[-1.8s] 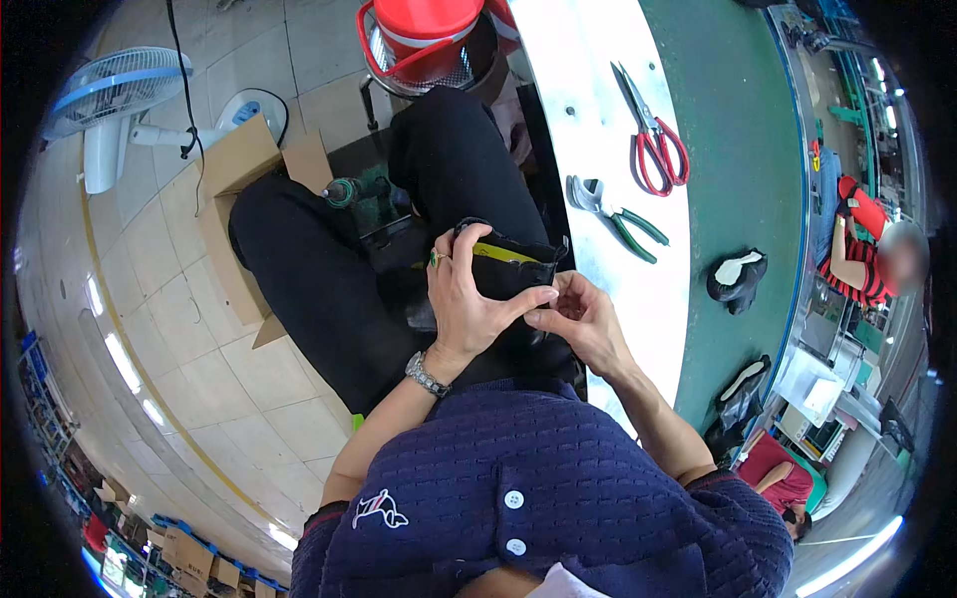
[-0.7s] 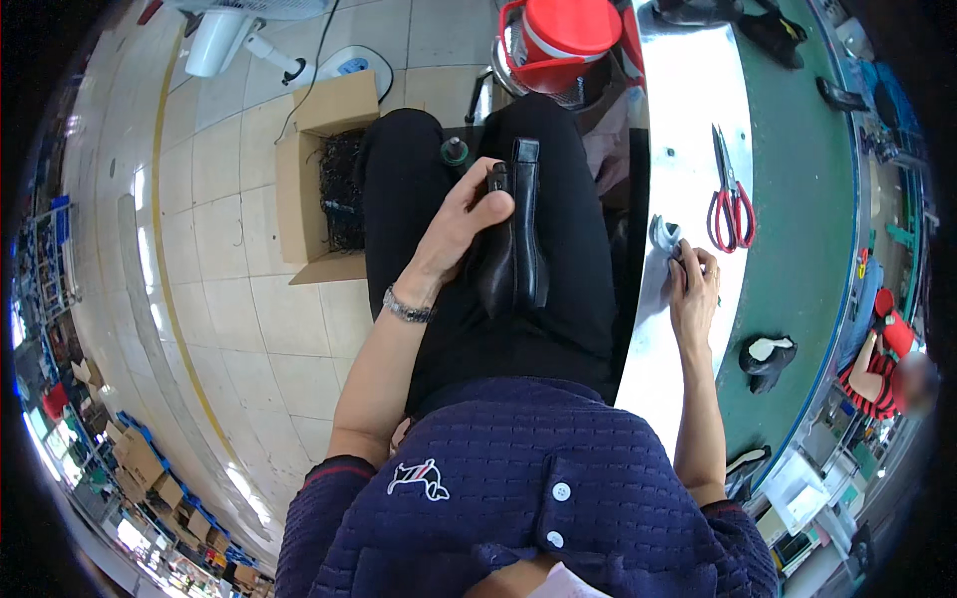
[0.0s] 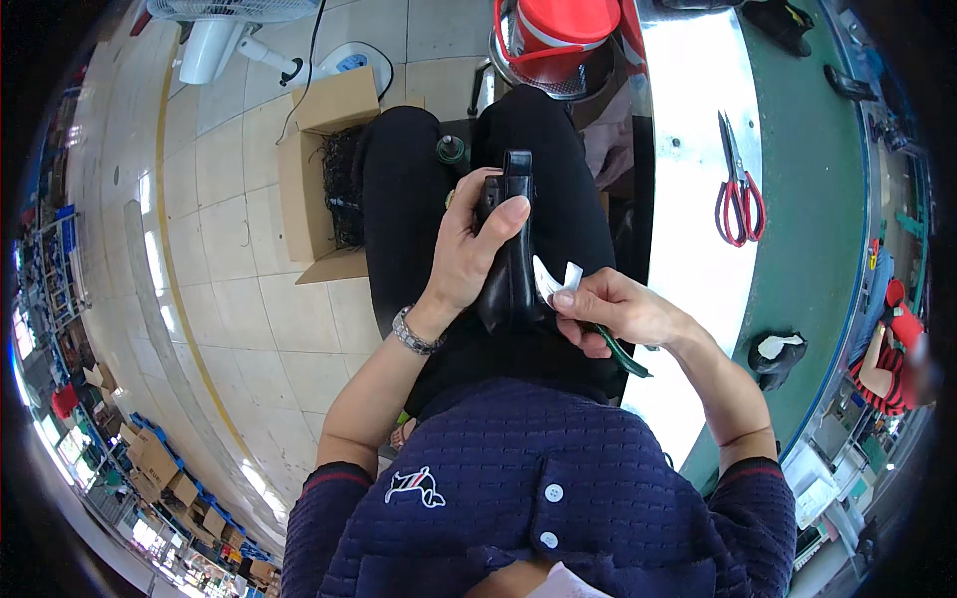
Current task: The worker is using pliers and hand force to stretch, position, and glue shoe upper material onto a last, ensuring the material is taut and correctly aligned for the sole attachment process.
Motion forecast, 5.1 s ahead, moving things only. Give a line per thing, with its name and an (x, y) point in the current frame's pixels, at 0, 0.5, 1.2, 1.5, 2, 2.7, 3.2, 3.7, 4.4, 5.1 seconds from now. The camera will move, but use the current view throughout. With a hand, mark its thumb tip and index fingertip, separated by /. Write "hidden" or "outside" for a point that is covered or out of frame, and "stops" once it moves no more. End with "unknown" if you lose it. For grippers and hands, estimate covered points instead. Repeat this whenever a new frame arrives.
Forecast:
black ankle boot on a last: (508, 251) (501, 245) (495, 230) (499, 213) (572, 164) hidden hidden hidden (800, 317) (800, 317)
black ankle boot on a last: (778, 25) (778, 25) (778, 25) (778, 25) (778, 25) (778, 25) (784, 46) (762, 62) (605, 187) (417, 240)
green-handled lasting pliers: (586, 314) (580, 311) (583, 301) (656, 283) (687, 275) (687, 275) (687, 275) (687, 275) (687, 275) (681, 266)
left hand: (521, 203)/(514, 189) (504, 196)/(501, 191) (496, 189)/(498, 186) (496, 310)/(464, 179) (613, 235)/(605, 184) unknown
right hand: (552, 291)/(579, 345) (530, 299)/(591, 350) (531, 288)/(594, 326) (642, 261)/(650, 277) (645, 333)/(696, 224) (808, 149)/(819, 137) (772, 31)/(784, 30) unknown

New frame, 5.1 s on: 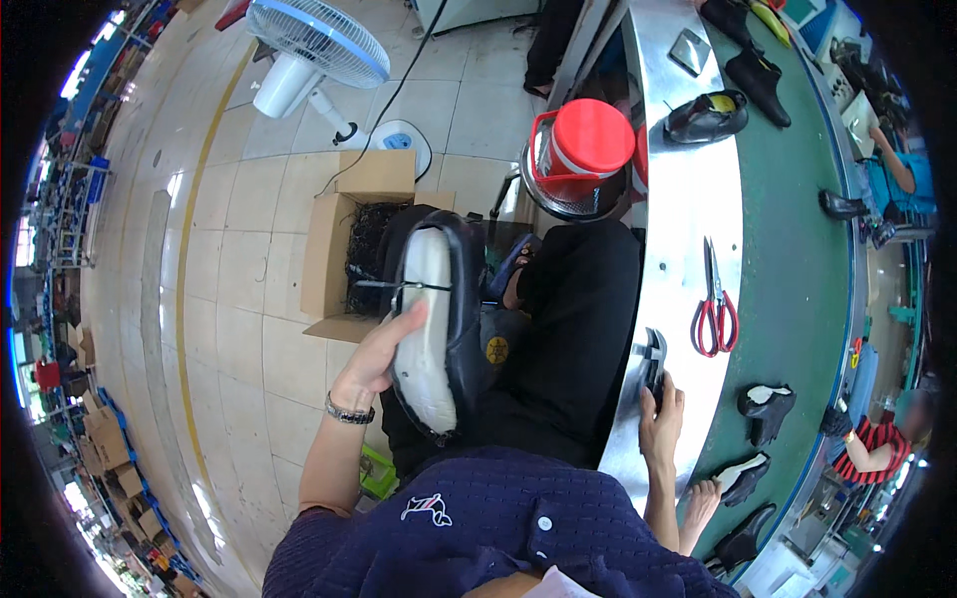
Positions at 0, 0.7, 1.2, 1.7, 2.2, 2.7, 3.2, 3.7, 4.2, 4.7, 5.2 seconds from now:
black ankle boot on a last: (434, 321) (485, 319) (472, 318) (492, 319) (493, 313) (493, 317) (474, 315) (479, 311) (479, 311) (479, 315) (466, 314)
green-handled lasting pliers: (655, 374) (564, 305) (531, 280) (525, 261) (508, 218) (492, 212) (670, 324) (668, 340) stops
red-handled scissors: (713, 305) (713, 305) (713, 305) (713, 305) (713, 305) (713, 305) (713, 305) (717, 314) (538, 383) (563, 383) (711, 301)
black zip tie: (411, 286) (487, 275) (479, 275) (489, 277) (488, 267) (487, 268) (456, 272) (467, 267) (467, 267) (479, 266) (222, 323)
left hand: (416, 306)/(436, 300) (475, 289)/(468, 256) (458, 239)/(461, 211) (453, 261)/(471, 233) (449, 257)/(468, 224) (452, 253)/(458, 229) (425, 256)/(454, 217) (523, 590)/(543, 593) (461, 303)/(391, 249) (471, 276)/(464, 245) (243, 290)/(243, 263)
right hand: (647, 392)/(663, 371) (563, 344)/(571, 258) (525, 296)/(530, 236) (557, 300)/(530, 227) (542, 251)/(513, 168) (518, 249)/(501, 164) (655, 343)/(679, 311) (712, 330)/(718, 327) (572, 389)/(532, 416) (564, 386)/(565, 418) (714, 319)/(730, 308)

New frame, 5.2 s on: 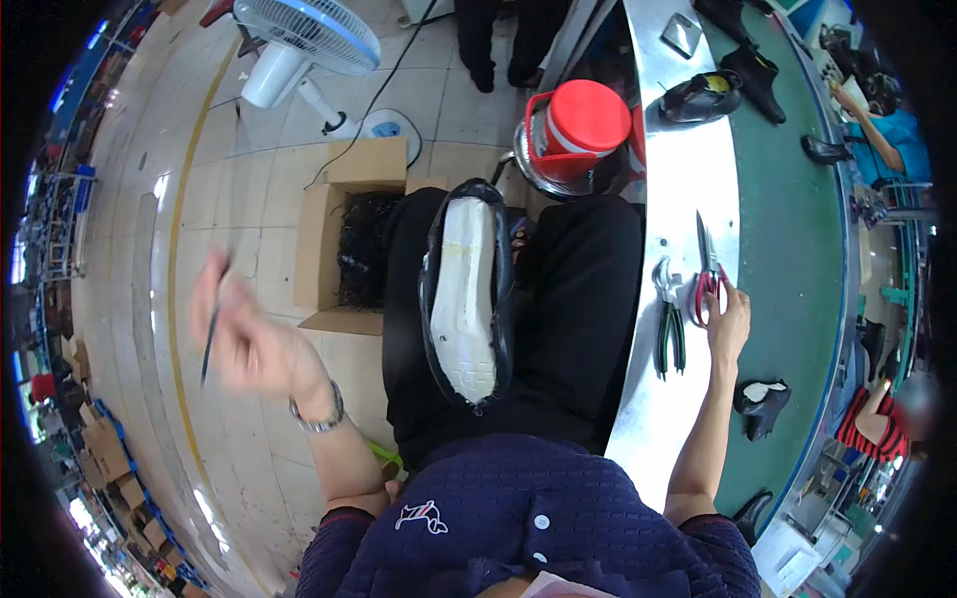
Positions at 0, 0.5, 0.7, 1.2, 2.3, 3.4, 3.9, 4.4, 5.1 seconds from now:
black ankle boot on a last: (468, 296) (506, 289) (557, 234) (560, 212) (551, 220) (544, 216) (550, 209) (545, 210) (547, 198)
green-handled lasting pliers: (668, 317) (666, 296) (678, 311) (648, 256) (654, 228) (635, 209) (622, 207) (607, 206) (574, 203)
left hand: (234, 285)/(232, 257) (555, 315)/(566, 257) (609, 251)/(607, 212) (593, 190)/(574, 158) (577, 260)/(587, 200) (578, 238)/(579, 189) (568, 232)/(568, 178) (538, 231)/(543, 185) (505, 232)/(510, 182)
right hand: (711, 294)/(726, 283) (659, 310)/(679, 295) (677, 306)/(675, 294) (649, 258)/(638, 210) (652, 233)/(661, 186) (632, 223)/(637, 168) (619, 226)/(623, 169) (610, 226)/(607, 155) (588, 224)/(588, 150)

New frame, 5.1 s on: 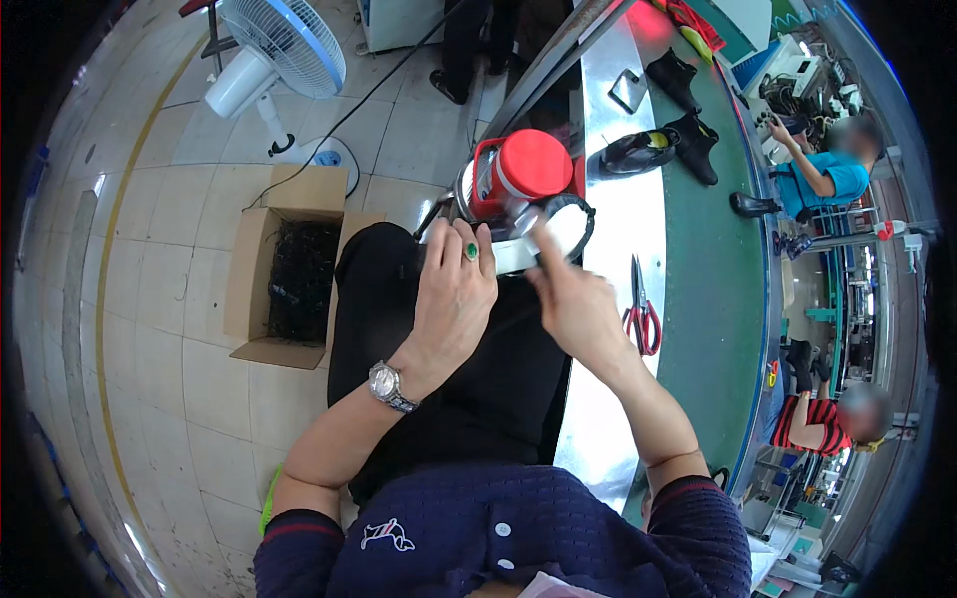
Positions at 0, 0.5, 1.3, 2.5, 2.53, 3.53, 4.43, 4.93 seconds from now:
black ankle boot on a last: (508, 244) (499, 243) (427, 331) (433, 335) (438, 332) (448, 329) (447, 330) (438, 334)
green-handled lasting pliers: (541, 251) (527, 238) (465, 345) (471, 265) (463, 278) (470, 384) (451, 353) (458, 377)
left hand: (464, 272)/(474, 227) (477, 288)/(456, 203) (388, 339)/(385, 330) (434, 315)/(430, 267) (435, 316)/(431, 267) (391, 330)/(423, 296) (444, 382)/(423, 299) (397, 381)/(416, 313)
right hand: (544, 269)/(552, 204) (518, 273)/(528, 207) (481, 378)/(456, 316) (472, 298)/(428, 246) (474, 301)/(433, 250) (513, 396)/(430, 384) (467, 379)/(417, 319) (501, 393)/(437, 365)

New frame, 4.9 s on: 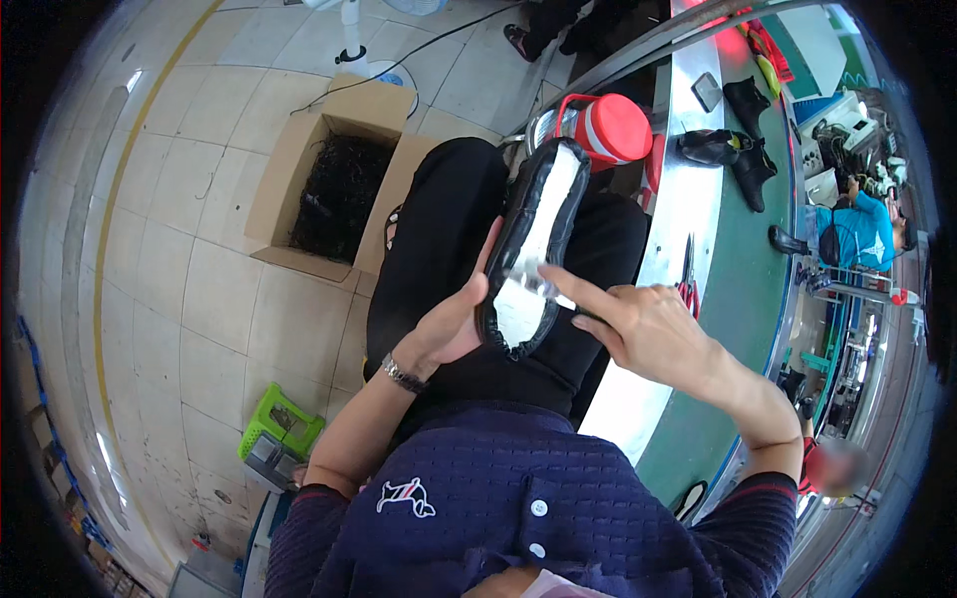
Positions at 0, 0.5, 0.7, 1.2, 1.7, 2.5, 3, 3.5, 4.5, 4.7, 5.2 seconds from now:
black ankle boot on a last: (535, 248) (541, 250) (531, 247) (531, 245) (527, 243) (509, 257) (528, 274) (548, 294) (628, 282) (700, 315) (729, 351)
green-handled lasting pliers: (556, 293) (560, 321) (555, 293) (534, 308) (528, 344) (611, 184) (617, 341) (618, 354) (654, 345) stops
left hand: (489, 285)/(506, 226) (510, 273)/(507, 227) (511, 288)/(491, 224) (518, 343)/(502, 244) (517, 372)/(521, 310) (553, 264)/(524, 209) (518, 357)/(513, 208) (591, 274)/(563, 250) (612, 183)/(638, 217) (669, 213)/(666, 227) (667, 239)/(656, 249)
right hand: (591, 319)/(543, 274) (593, 327)/(537, 305) (581, 335)/(542, 268) (550, 322)/(503, 270) (560, 358)/(494, 333) (609, 220)/(606, 163) (595, 355)/(587, 344) (592, 350)/(602, 378) (676, 352)/(695, 305) (722, 367)/(731, 356) (711, 196)/(727, 187)

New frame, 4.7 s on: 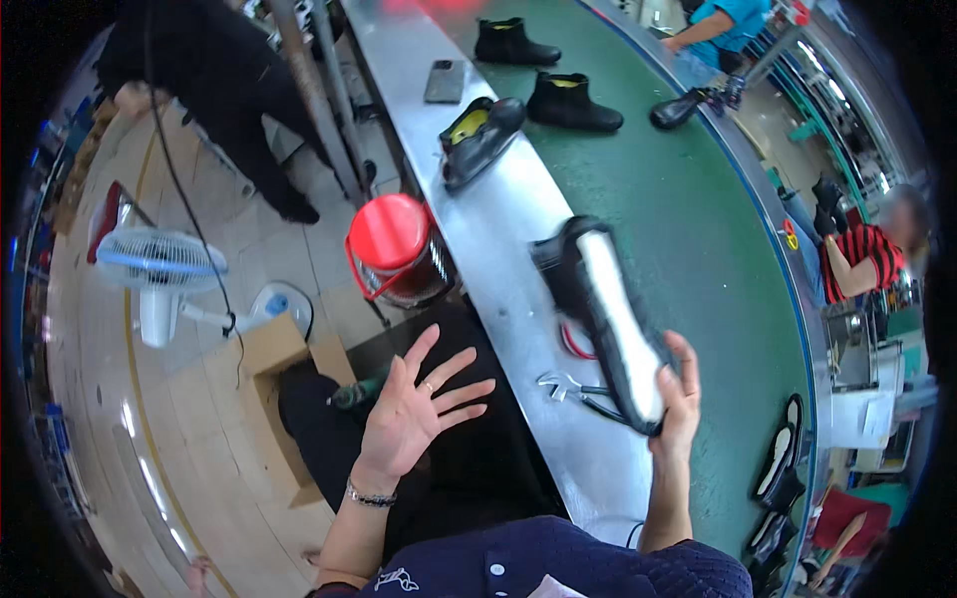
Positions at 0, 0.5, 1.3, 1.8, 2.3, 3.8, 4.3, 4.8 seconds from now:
black ankle boot on a last: (606, 318) (692, 291) stops
black ankle boot on a last: (480, 141) (480, 141) (435, 399) (390, 419) (387, 424) (421, 471) (408, 427) (349, 466)
left hand: (393, 360)/(440, 333) (426, 368)/(459, 354) (443, 490)/(365, 388) (417, 495)/(344, 423) (354, 468)/(341, 408) (374, 465)/(384, 438) (433, 507)/(360, 425) (307, 455)/(329, 437)
right hand: (655, 372)/(669, 334) (496, 207)/(507, 173) (347, 379)/(389, 381) (413, 487)/(394, 416) (421, 454)/(390, 420) (405, 531)/(415, 467) (450, 511)/(426, 449) (572, 396)/(581, 373)

